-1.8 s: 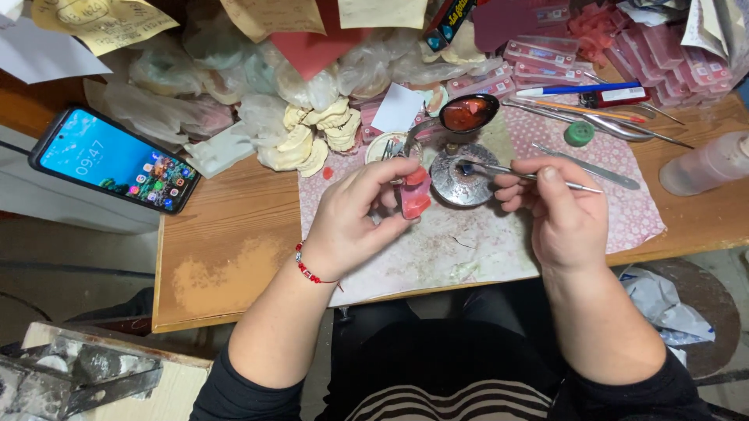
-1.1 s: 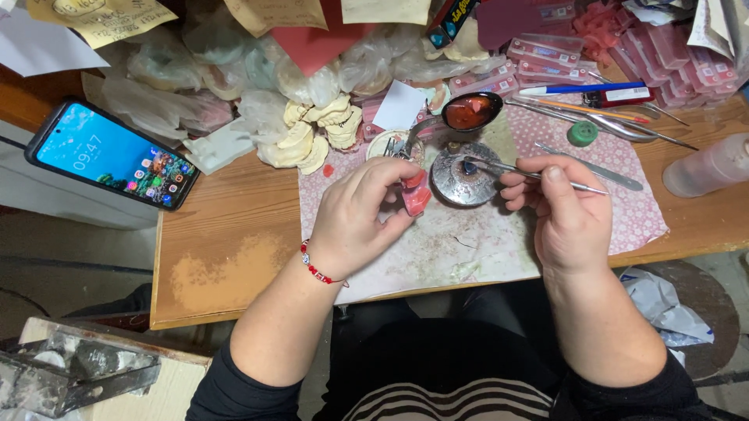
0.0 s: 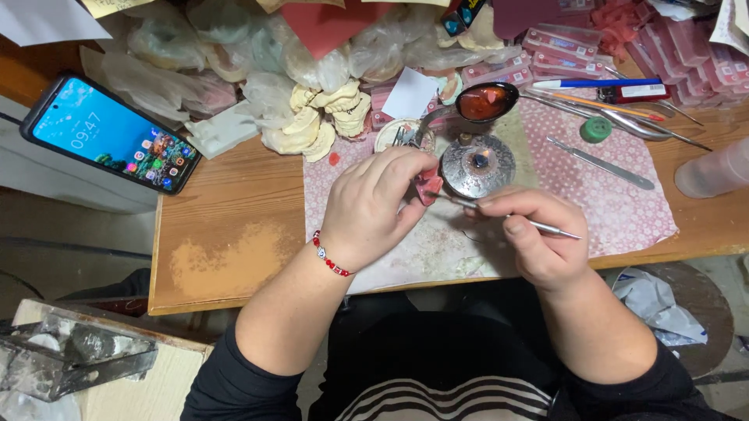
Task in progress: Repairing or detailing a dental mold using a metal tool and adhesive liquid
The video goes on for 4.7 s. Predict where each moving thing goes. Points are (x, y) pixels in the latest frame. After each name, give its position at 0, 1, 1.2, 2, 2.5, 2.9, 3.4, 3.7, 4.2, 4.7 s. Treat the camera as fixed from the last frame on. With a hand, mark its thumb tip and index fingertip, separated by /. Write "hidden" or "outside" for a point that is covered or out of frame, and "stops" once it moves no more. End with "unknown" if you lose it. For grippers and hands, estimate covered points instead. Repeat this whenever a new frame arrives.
pink and red wax dental mold: (427, 188) (427, 186) (428, 185) (429, 184) (430, 184) (424, 176) (419, 174) (424, 183) (428, 193) (434, 198)
metal wax sculpting tool: (503, 214) (507, 214) (509, 213) (497, 223) (500, 219) (570, 138) (566, 169) (541, 166) (554, 127) (524, 182)
left hand: (421, 191)/(435, 159) (419, 192)/(434, 159) (418, 193)/(433, 159) (420, 195)/(432, 158) (424, 196)/(434, 157) (429, 207)/(415, 144) (418, 207)/(416, 133) (421, 215)/(412, 136) (424, 223)/(424, 153) (426, 228)/(430, 157)
right hand: (502, 222)/(481, 211) (509, 220)/(489, 209) (510, 219)/(490, 208) (496, 232)/(479, 216) (495, 227)/(481, 211) (564, 135)/(555, 125) (567, 162)/(550, 151) (557, 159)/(537, 153) (562, 116)/(546, 112) (543, 177)/(519, 177)

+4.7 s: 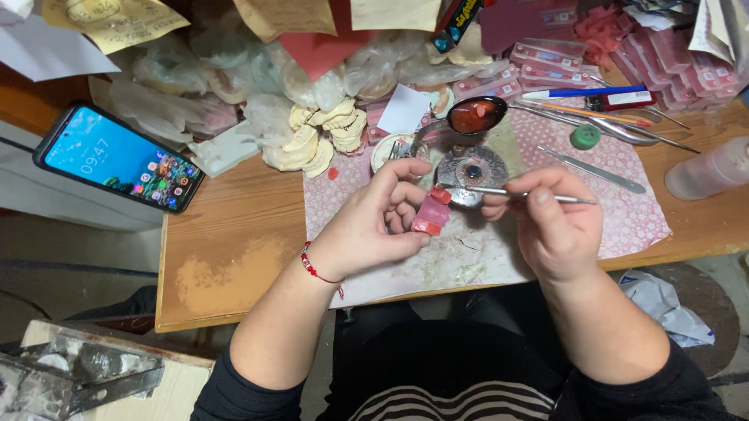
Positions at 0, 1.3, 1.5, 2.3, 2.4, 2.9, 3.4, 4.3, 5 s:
pink and red wax dental mold: (432, 212) (435, 240) (436, 240) (434, 229) (434, 227) (434, 226) (434, 227) (429, 210) (400, 182)
metal wax sculpting tool: (518, 194) (531, 224) (533, 229) (523, 239) (519, 242) (516, 230) (526, 243) (535, 183) (534, 184)
left hand: (426, 241)/(427, 173) (420, 262)/(442, 202) (420, 262)/(443, 202) (426, 258)/(439, 187) (426, 258)/(438, 185) (426, 256)/(437, 185) (427, 257)/(438, 185) (425, 240)/(434, 189) (386, 182)/(411, 166)
right hand: (537, 189)/(514, 189) (533, 226)/(517, 230) (533, 233)/(514, 235) (535, 247)/(505, 233) (529, 250)/(500, 236) (534, 241)/(506, 227) (542, 254)/(510, 240) (545, 175)/(525, 171) (545, 176)/(526, 172)

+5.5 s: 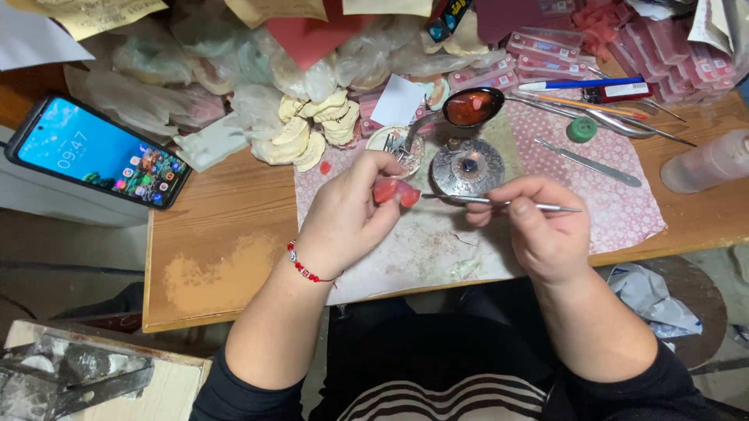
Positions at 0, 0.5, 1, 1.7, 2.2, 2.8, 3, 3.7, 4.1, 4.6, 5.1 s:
pink and red wax dental mold: (396, 192) (395, 193) (395, 193) (398, 193) (400, 193) (399, 192) (398, 193) (390, 186) (386, 181) (383, 183) (403, 199)
metal wax sculpting tool: (501, 203) (485, 211) (488, 213) (484, 213) (483, 217) (482, 215) (482, 214) (493, 215) (554, 142) (527, 198) (500, 209)
left hand: (396, 202)/(399, 173) (391, 199)/(401, 175) (392, 201)/(396, 172) (392, 204)/(396, 171) (390, 199)/(394, 169) (391, 198)/(394, 169) (390, 196)/(394, 169) (393, 188)/(388, 157) (386, 185)/(376, 158) (387, 186)/(376, 155) (400, 205)/(382, 154)
right hand: (513, 200)/(493, 195) (481, 225)/(470, 213) (492, 222)/(478, 213) (484, 225)/(472, 217) (485, 227)/(474, 219) (489, 224)/(475, 215) (487, 225)/(472, 213) (507, 224)/(485, 212) (558, 140)/(550, 132) (522, 220)/(504, 198) (480, 225)/(481, 215)

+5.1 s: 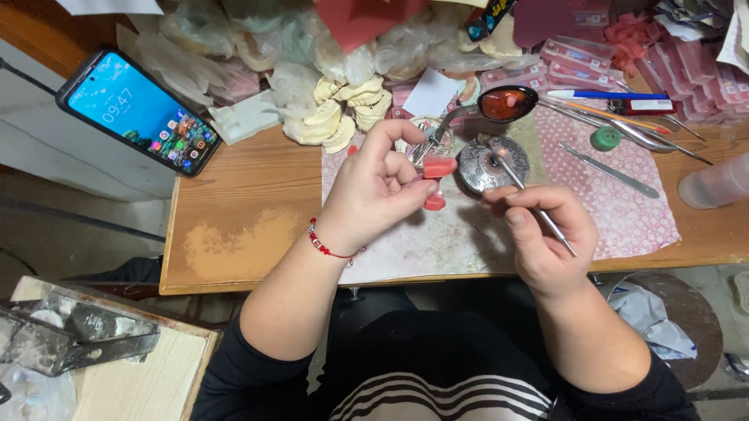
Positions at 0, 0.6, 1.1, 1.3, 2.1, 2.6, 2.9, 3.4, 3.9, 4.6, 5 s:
pink and red wax dental mold: (437, 181) (448, 207) (458, 217) (457, 218) (444, 186) (441, 175) (442, 174) (446, 173) (446, 176) stops
metal wax sculpting tool: (530, 199) (489, 185) (499, 180) (490, 177) (519, 176) (553, 177) (555, 178) (562, 179) stops
left hand: (433, 186)/(421, 136) (438, 213)/(446, 177) (442, 198)/(458, 192) (446, 202)/(465, 196) (435, 188)/(453, 160) (430, 169)/(454, 154) (428, 171)/(457, 156) (433, 170)/(459, 155) (437, 169)/(465, 155) (435, 173)/(463, 162) (439, 173)/(464, 163)
right hand: (508, 212)/(510, 204) (456, 216)/(481, 198) (474, 212)/(500, 193) (470, 210)/(493, 192) (510, 197)/(508, 179) (567, 178)/(548, 163) (577, 179)/(554, 169) stops

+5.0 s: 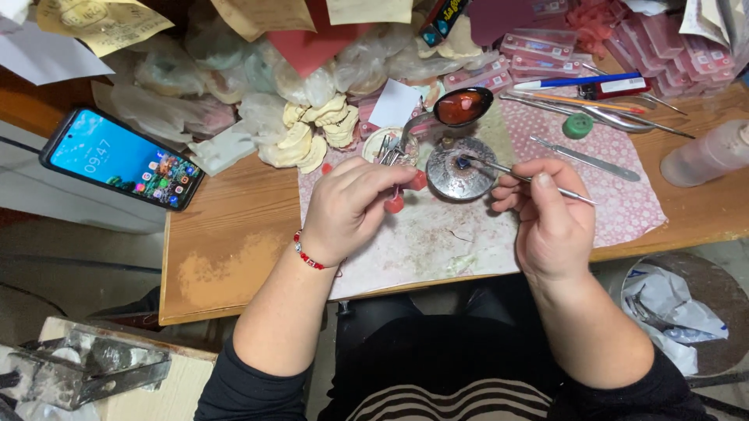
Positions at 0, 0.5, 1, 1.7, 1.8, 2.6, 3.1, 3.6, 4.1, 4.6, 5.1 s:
metal wax sculpting tool: (529, 180) (525, 181) (499, 211) (499, 210) (500, 210) (501, 211) (503, 212) (495, 209) (501, 213) (514, 190) (541, 135)
left hand: (394, 186)/(415, 174) (393, 186)/(418, 174) (401, 189)/(425, 182) (403, 194)/(428, 187) (403, 194)/(429, 189) (404, 191)/(428, 186) (392, 189)/(415, 186) (391, 192)/(414, 188) (399, 192)/(425, 184) (400, 194)/(422, 183) (391, 185)/(407, 166)
right hand: (539, 176)/(519, 170) (538, 181)/(515, 173) (512, 216)/(482, 205) (512, 216)/(485, 205) (513, 216)/(487, 204) (515, 219)/(488, 206) (516, 217)/(497, 203) (510, 218)/(492, 203) (513, 222)/(485, 206) (517, 193)/(489, 179) (541, 135)/(533, 126)

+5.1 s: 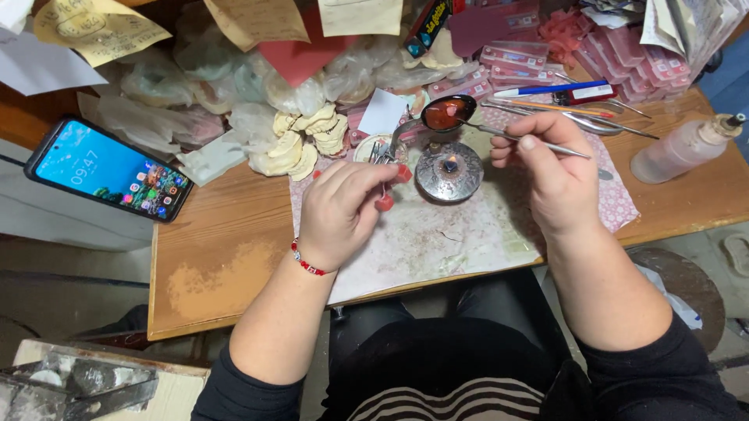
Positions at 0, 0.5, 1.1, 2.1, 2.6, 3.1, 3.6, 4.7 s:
pink and red wax dental mold: (392, 188) (387, 182) (385, 176) (383, 174) (385, 189) (386, 190) (390, 191) (389, 196)
metal wax sculpting tool: (522, 139) (511, 169) (514, 169) (517, 170) (466, 195) (461, 199) (466, 198) (468, 195)
left hand: (384, 188)/(400, 170) (377, 179)/(394, 163) (367, 181)/(387, 161) (369, 180)/(385, 157) (381, 192)/(393, 165) (381, 189)/(395, 165) (382, 192)/(395, 165) (391, 206)/(400, 172)
right hand: (522, 138)/(515, 130) (522, 165)/(504, 159) (527, 161)/(508, 161) (527, 161)/(507, 162) (480, 191)/(456, 189) (473, 197)/(449, 194) (480, 195)/(455, 192) (485, 191)/(460, 189)

